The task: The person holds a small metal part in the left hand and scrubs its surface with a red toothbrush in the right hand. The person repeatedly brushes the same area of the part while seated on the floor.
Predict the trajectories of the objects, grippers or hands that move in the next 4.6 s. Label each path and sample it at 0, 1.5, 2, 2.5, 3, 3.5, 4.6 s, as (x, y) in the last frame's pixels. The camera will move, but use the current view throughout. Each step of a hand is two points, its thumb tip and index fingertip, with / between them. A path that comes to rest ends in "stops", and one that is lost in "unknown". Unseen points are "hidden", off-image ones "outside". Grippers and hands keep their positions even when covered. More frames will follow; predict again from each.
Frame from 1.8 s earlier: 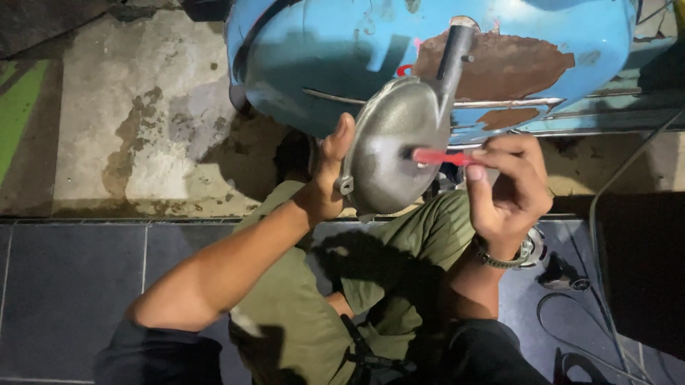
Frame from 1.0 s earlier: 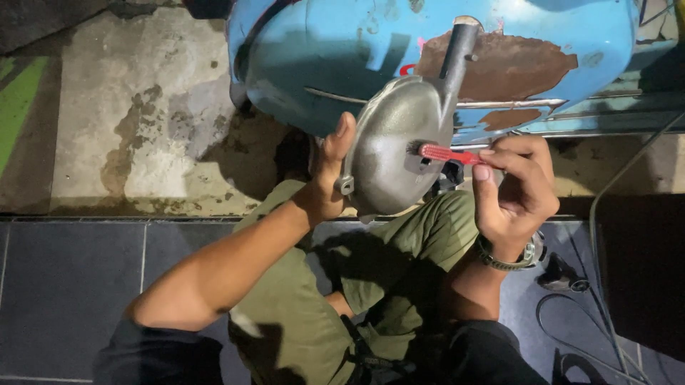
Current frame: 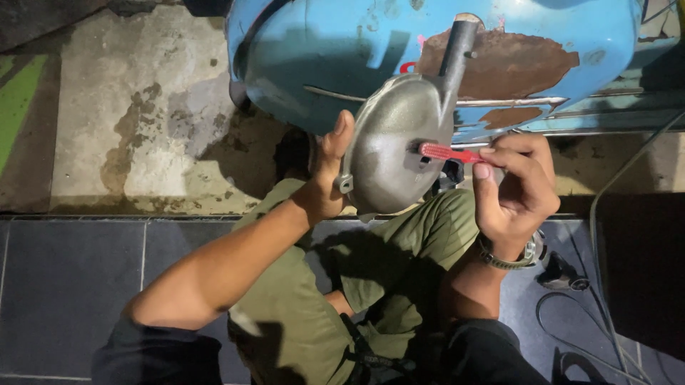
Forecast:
left hand: (346, 131)/(354, 152) (345, 129)/(351, 150) (350, 142)/(376, 134) (348, 136)/(356, 146) (367, 169)/(359, 113) (362, 177)/(357, 118) (373, 161)/(365, 119)

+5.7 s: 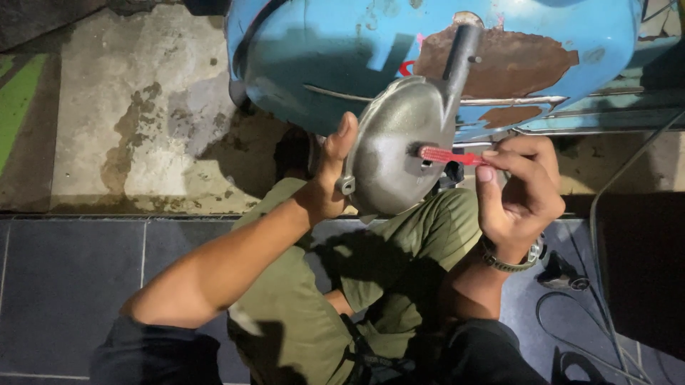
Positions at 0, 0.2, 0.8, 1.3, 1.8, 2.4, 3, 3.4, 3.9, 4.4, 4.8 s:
left hand: (353, 142)/(384, 118) (364, 153)/(375, 118) (370, 159)/(361, 120) (363, 159)/(367, 117) (379, 166)/(359, 118) (345, 130)/(368, 152) (369, 157)/(358, 123) (342, 130)/(355, 153) (341, 128)/(352, 151) (351, 145)/(370, 116) (345, 137)/(355, 155)

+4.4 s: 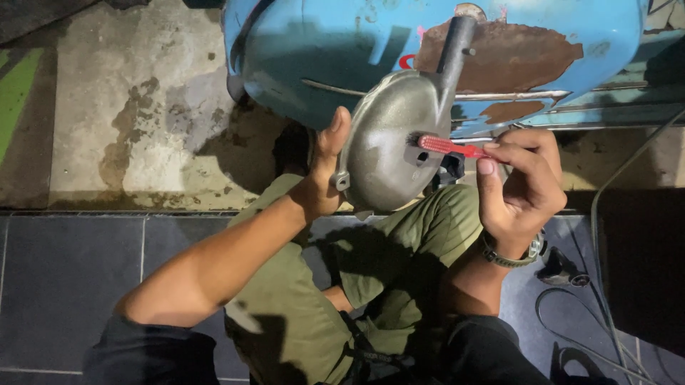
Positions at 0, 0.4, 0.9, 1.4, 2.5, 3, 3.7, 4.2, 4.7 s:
red toothbrush: (459, 149) (459, 149) (446, 158) (464, 145) (463, 148) (459, 150) (457, 153) (465, 145) (459, 150)
left hand: (351, 143)/(369, 112) (344, 134)/(355, 152) (347, 133)/(363, 143) (347, 139)/(373, 115) (365, 153)/(360, 117) (347, 132)/(360, 146) (369, 157)/(360, 121) (358, 157)/(363, 112) (359, 158)/(360, 115)

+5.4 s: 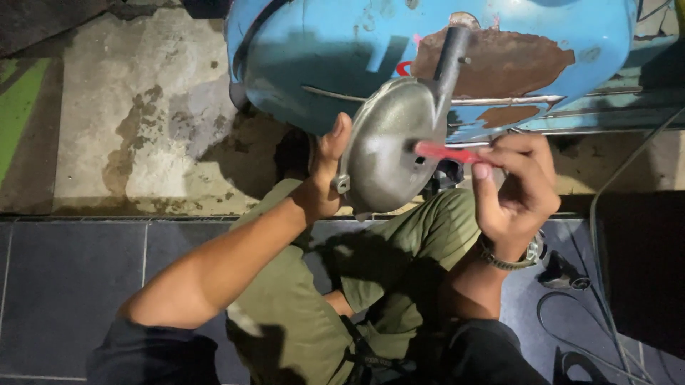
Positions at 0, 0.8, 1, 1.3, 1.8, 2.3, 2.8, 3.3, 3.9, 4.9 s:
left hand: (357, 150)/(364, 134) (340, 136)/(356, 152) (349, 143)/(361, 149) (352, 142)/(358, 142) (365, 158)/(364, 123) (366, 167)/(352, 122) (349, 148)/(367, 138) (373, 169)/(361, 130) (357, 162)/(354, 130) (351, 152)/(368, 122)

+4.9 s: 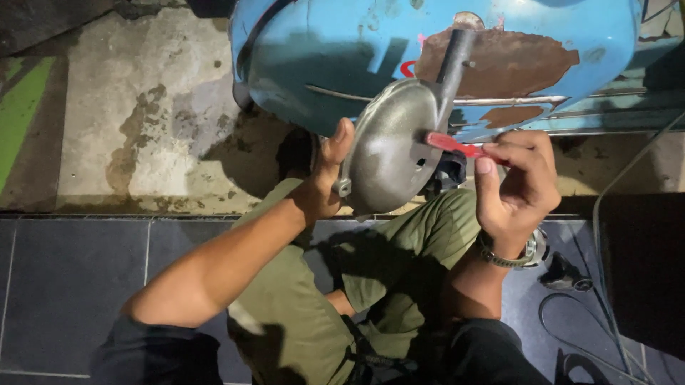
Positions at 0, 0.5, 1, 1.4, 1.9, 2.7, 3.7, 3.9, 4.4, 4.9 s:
left hand: (355, 152)/(372, 122) (348, 142)/(358, 153) (365, 162)/(363, 124) (372, 172)/(364, 129) (364, 157)/(364, 125) (357, 148)/(361, 144) (344, 128)/(366, 150) (347, 139)/(364, 140) (367, 161)/(359, 122) (372, 163)/(353, 124)

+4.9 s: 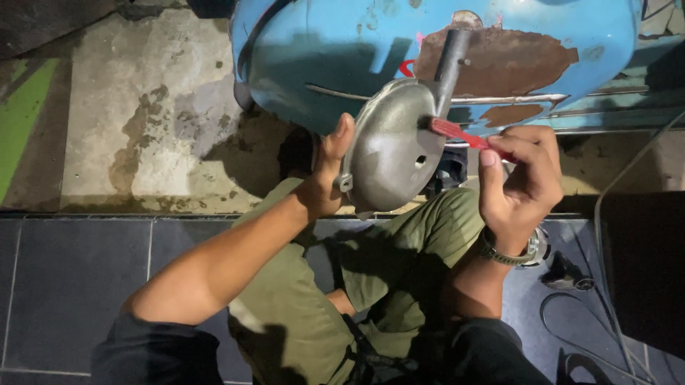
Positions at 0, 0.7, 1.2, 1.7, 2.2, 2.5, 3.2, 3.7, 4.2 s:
round silver metal cover with tube: (394, 141) (394, 142) (393, 142) (393, 142) (388, 135) (395, 139) (408, 145) (404, 152) (404, 159)
red toothbrush: (470, 139) (463, 146) (462, 145) (446, 155) (463, 134) (461, 135) (461, 139) (459, 140) (460, 147)
left hand: (373, 163)/(352, 125) (348, 139)/(360, 150) (342, 129)/(355, 153) (350, 140)/(356, 148) (317, 111)/(380, 105) (354, 157)/(372, 124) (399, 201)/(409, 84) (401, 217)/(402, 89) (408, 231)/(403, 94)
right hand: (482, 150)/(492, 143) (479, 155)/(490, 148) (477, 156)/(490, 148) (469, 163)/(471, 150) (481, 148)/(482, 139) (480, 145)/(477, 135) (473, 151)/(477, 142) (470, 147)/(474, 138) (467, 154)/(473, 145)

